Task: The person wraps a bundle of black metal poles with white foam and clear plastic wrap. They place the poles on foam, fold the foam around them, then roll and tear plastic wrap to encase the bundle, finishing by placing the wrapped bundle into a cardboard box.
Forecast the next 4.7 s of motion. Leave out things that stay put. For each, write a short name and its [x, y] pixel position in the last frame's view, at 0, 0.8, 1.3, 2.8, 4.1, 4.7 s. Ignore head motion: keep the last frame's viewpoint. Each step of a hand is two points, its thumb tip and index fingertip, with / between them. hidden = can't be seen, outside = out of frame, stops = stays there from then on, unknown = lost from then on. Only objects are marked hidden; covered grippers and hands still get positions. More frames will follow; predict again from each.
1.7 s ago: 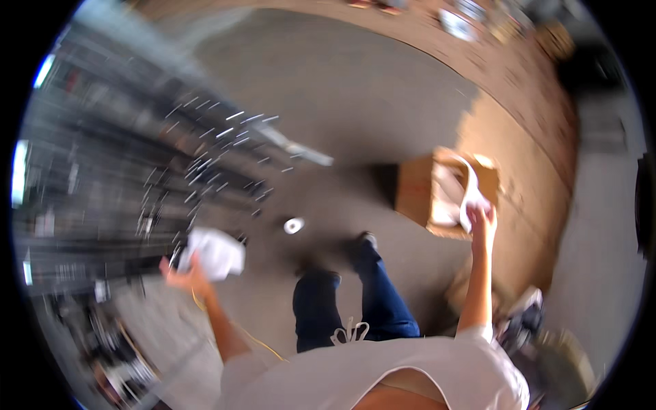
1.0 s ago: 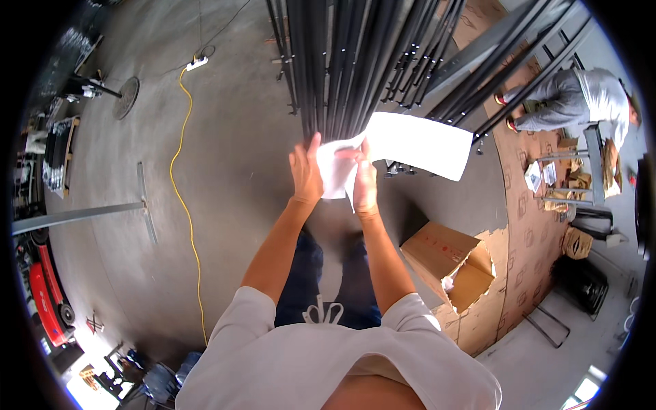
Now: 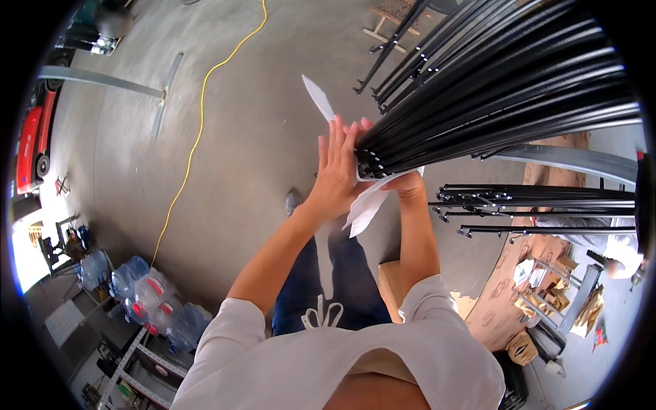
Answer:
bundle of black metal poles: [482, 102] [484, 98] [492, 80] [494, 74] [480, 76] [472, 53]
white foam sheet: [369, 197] [367, 206] [375, 186] [367, 169] [388, 176] [365, 201]
white foam sheet: [358, 189] [344, 201] [344, 200] [342, 220] [340, 190] [340, 193]
left hand: [369, 178]/[356, 124] [363, 186]/[351, 134] [353, 153]/[365, 129] [358, 143]/[353, 144] [412, 170]/[371, 132] [409, 169]/[371, 134]
right hand: [379, 186]/[366, 124] [385, 198]/[373, 137] [375, 183]/[383, 156] [361, 150]/[388, 136] [396, 176]/[394, 151] [380, 207]/[394, 182]

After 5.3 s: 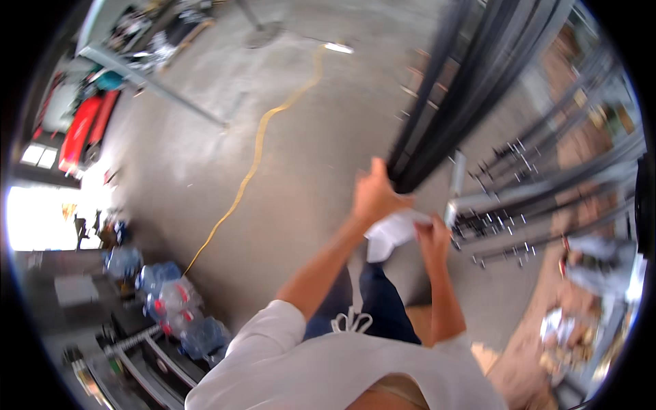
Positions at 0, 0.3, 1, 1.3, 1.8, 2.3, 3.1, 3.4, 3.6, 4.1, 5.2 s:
bundle of black metal poles: [461, 92] [434, 122] [371, 124] [384, 114] [408, 98] [442, 115] [425, 126] [433, 116] [438, 107] [432, 124] [433, 126]
white foam sheet: [398, 223] [391, 205] [382, 191] [378, 200] [390, 181] [385, 210] [367, 210] [370, 209] [371, 206] [369, 211] [367, 215]
roll of clear plastic wrap: hidden hidden [386, 222] [382, 219] [394, 223] [425, 238] [411, 210] [412, 208] [410, 207] stops
left hand: [412, 197]/[385, 164] [406, 197]/[380, 160] [396, 172]/[375, 143] [409, 183]/[399, 151] [403, 169]/[374, 128] [401, 196]/[379, 154] [372, 224]/[379, 206] [381, 210]/[383, 199] [381, 200]/[383, 189] [379, 197]/[384, 188] [384, 192]/[386, 189]
right hand: [413, 223]/[420, 224] [406, 189]/[407, 187] [389, 229]/[392, 223] [372, 226]/[380, 212] [402, 239]/[392, 225] [418, 263]/[424, 223] [411, 233]/[401, 205] [408, 230]/[406, 199] [406, 228]/[407, 195] [396, 228]/[411, 194] [390, 225]/[411, 195]

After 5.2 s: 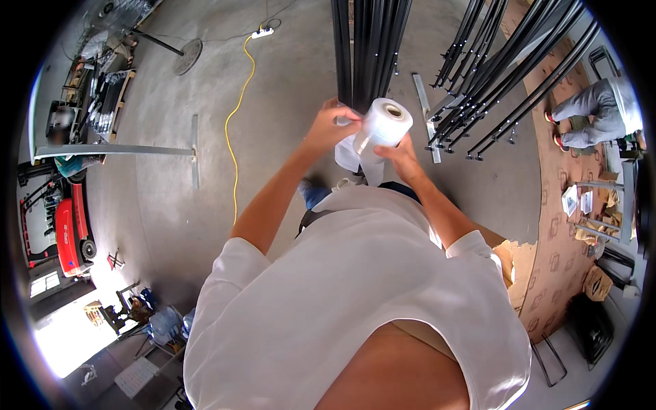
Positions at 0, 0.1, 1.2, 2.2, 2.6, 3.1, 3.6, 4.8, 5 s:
bundle of black metal poles: [367, 51] [368, 50] [379, 35] [383, 34] [382, 34] [385, 30] [385, 30] [365, 61] [367, 60]
white foam sheet: [354, 154] [353, 153] [360, 146] [362, 150] [363, 146] [368, 140] [368, 140] [347, 160] [349, 159]
roll of clear plastic wrap: [382, 128] [383, 128] [390, 125] [393, 126] [397, 125] [407, 128] [421, 130] [391, 116] [393, 116]
left hand: [357, 125]/[358, 123] [357, 125]/[358, 122] [361, 123]/[365, 116] [367, 123]/[367, 119] [368, 117]/[366, 114] [369, 112]/[366, 109] [349, 96]/[346, 96] [358, 120]/[367, 113] [363, 109]/[372, 109]
right hand: [376, 149]/[381, 119] [376, 148]/[379, 119] [385, 145]/[392, 113] [383, 146]/[396, 114] [398, 145]/[397, 115] [418, 146]/[404, 117] [438, 142]/[414, 117] [377, 127]/[392, 106] [379, 128]/[393, 106]

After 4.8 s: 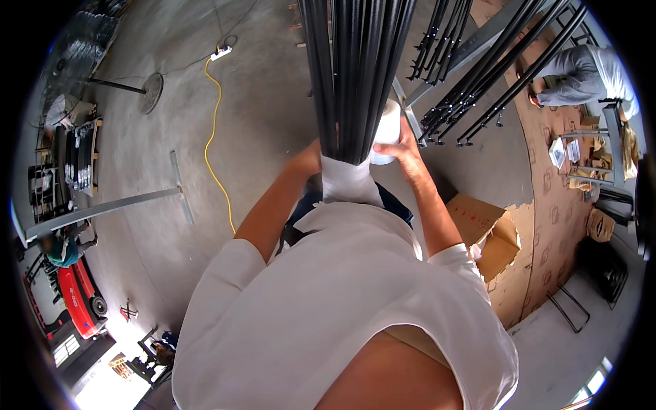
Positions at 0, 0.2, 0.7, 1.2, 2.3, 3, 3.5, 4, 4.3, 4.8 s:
bundle of black metal poles: [354, 82] [358, 84] [357, 85] [362, 85] [362, 57] [371, 57] [383, 36] [392, 60] [392, 60] [391, 81]
white foam sheet: [347, 180] [351, 181] [355, 178] [359, 175] hidden [369, 179] [370, 174] [375, 168] [375, 168] [382, 170]
roll of clear plastic wrap: [386, 131] [388, 131] [408, 147] [412, 164] [364, 174] [321, 162] [349, 108] [381, 118] [402, 126] [439, 142]
left hand: [352, 140]/[359, 129] [357, 130]/[365, 127] [347, 128]/[357, 127] [330, 127]/[347, 122] [379, 204]/[346, 160] [342, 176]/[304, 161] [360, 128]/[350, 109] [381, 123]/[380, 95] [378, 123]/[376, 103] [387, 159]/[368, 135]
right hand: [376, 148]/[384, 119] [378, 148]/[385, 119] [435, 141]/[400, 128] [426, 174]/[406, 139] [418, 148]/[399, 156] [354, 112]/[360, 147] [380, 108]/[354, 123] [406, 129]/[415, 101] [396, 121]/[404, 84] [440, 151]/[445, 111]

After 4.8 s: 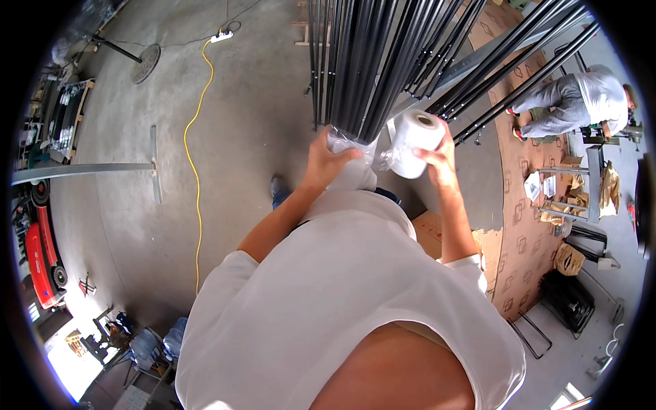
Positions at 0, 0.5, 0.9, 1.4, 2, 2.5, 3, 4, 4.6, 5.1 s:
bundle of black metal poles: [377, 70] [378, 73] [389, 70] [378, 68] [389, 71] [398, 61] [352, 92] stops
white foam sheet: [355, 166] [363, 162] [367, 170] [371, 181] [363, 159] [363, 159] [363, 159] [363, 159] [347, 149] [336, 167]
roll of clear plastic wrap: [415, 143] [422, 157] [383, 180] [315, 138] [315, 123] [314, 114] [339, 101] [400, 174] [393, 159] [404, 170]
left hand: [361, 153]/[346, 129] [374, 140]/[330, 115] [386, 141]/[350, 119] [361, 160]/[346, 130] [300, 165]/[333, 117] [299, 133]/[322, 110] [330, 109]/[362, 113] [349, 190]/[334, 178] [370, 182]/[364, 181] [334, 192]/[329, 190]
right hand: [414, 151]/[425, 116] [430, 169]/[430, 127] [385, 212]/[385, 141] [309, 150]/[334, 111] [307, 135]/[347, 109] [415, 77]/[404, 83] [358, 110]/[353, 96] [425, 170]/[386, 152] [416, 155]/[390, 141] [426, 173]/[393, 147]

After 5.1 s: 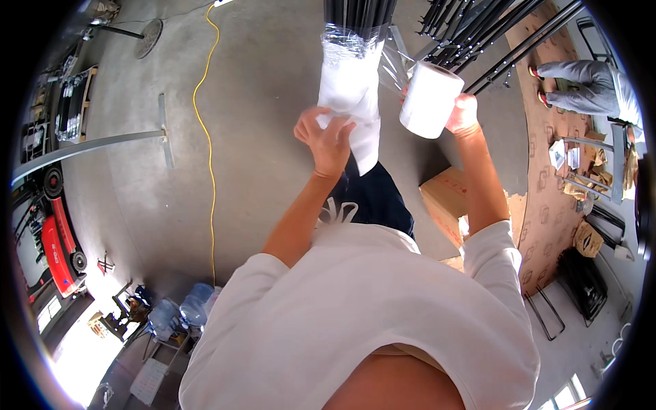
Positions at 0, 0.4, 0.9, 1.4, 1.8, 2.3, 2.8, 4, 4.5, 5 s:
bundle of black metal poles: [359, 18] [359, 18] [359, 18] [389, 7] [358, 32] [289, 25] [289, 25] [292, 32] [294, 33] [296, 29]
white foam sheet: [351, 90] [346, 75] [343, 75] [363, 88] [331, 122] [312, 124] [290, 114] [297, 89] [301, 86] [304, 81]
roll of clear plastic wrap: [430, 99] [359, 144] [305, 123] [312, 102] [325, 89] [341, 73] [316, 77] [328, 64] [375, 134] [321, 170]
left hand: [351, 123]/[344, 121] [334, 110]/[329, 104] [280, 112]/[311, 99] [291, 97]/[310, 88] [319, 68]/[313, 65] [288, 130]/[272, 116] [300, 164]/[334, 167] [320, 112]/[284, 82] [324, 107]/[284, 81] [327, 107]/[288, 84]
right hand: [457, 101]/[416, 75] [367, 177]/[357, 122] [304, 140]/[324, 105] [381, 56]/[368, 59] [347, 73]/[345, 72] [319, 88]/[350, 71] [296, 86]/[327, 72] [303, 81]/[339, 66] [370, 158]/[379, 115] [340, 182]/[329, 153]

